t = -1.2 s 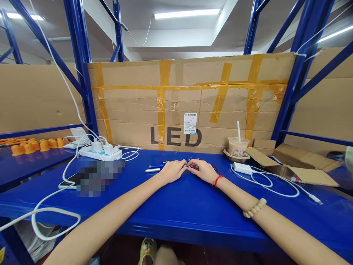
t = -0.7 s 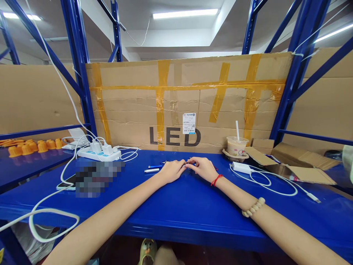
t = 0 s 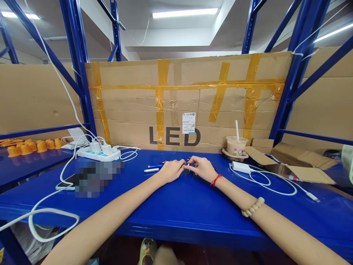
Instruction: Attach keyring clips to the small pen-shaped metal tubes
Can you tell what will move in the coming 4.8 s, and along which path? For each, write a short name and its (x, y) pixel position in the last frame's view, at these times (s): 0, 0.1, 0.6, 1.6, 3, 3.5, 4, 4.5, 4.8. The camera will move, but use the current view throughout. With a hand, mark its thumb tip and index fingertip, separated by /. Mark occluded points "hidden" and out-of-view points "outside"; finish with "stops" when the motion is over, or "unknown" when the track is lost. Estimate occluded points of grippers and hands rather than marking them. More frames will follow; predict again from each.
right hand: (185, 165)/(189, 166) (185, 165)/(187, 164) (188, 162)/(183, 161) (189, 163)/(182, 160) (190, 162)/(182, 161) stops

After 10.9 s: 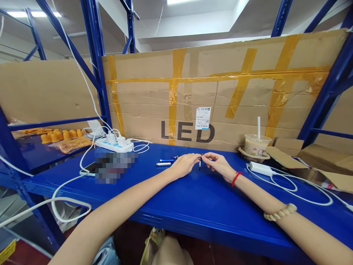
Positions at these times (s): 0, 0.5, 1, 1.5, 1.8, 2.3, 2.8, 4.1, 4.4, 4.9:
right hand: (200, 158)/(201, 159) (201, 159)/(200, 158) (200, 164)/(203, 165) (200, 162)/(203, 164) (198, 163)/(205, 166) (199, 160)/(202, 161) (201, 156)/(203, 158) (201, 158)/(203, 159) (203, 157)/(201, 154) (202, 158)/(200, 155)

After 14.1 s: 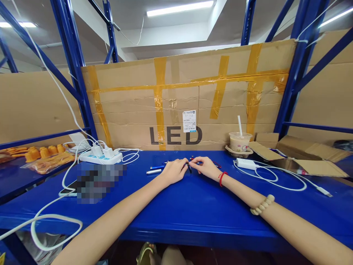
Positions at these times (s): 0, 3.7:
black pen-shaped metal tube with keyring clip: (189, 166) (179, 190)
left hand: (188, 165)/(187, 165) outside
right hand: (189, 163)/(189, 167) outside

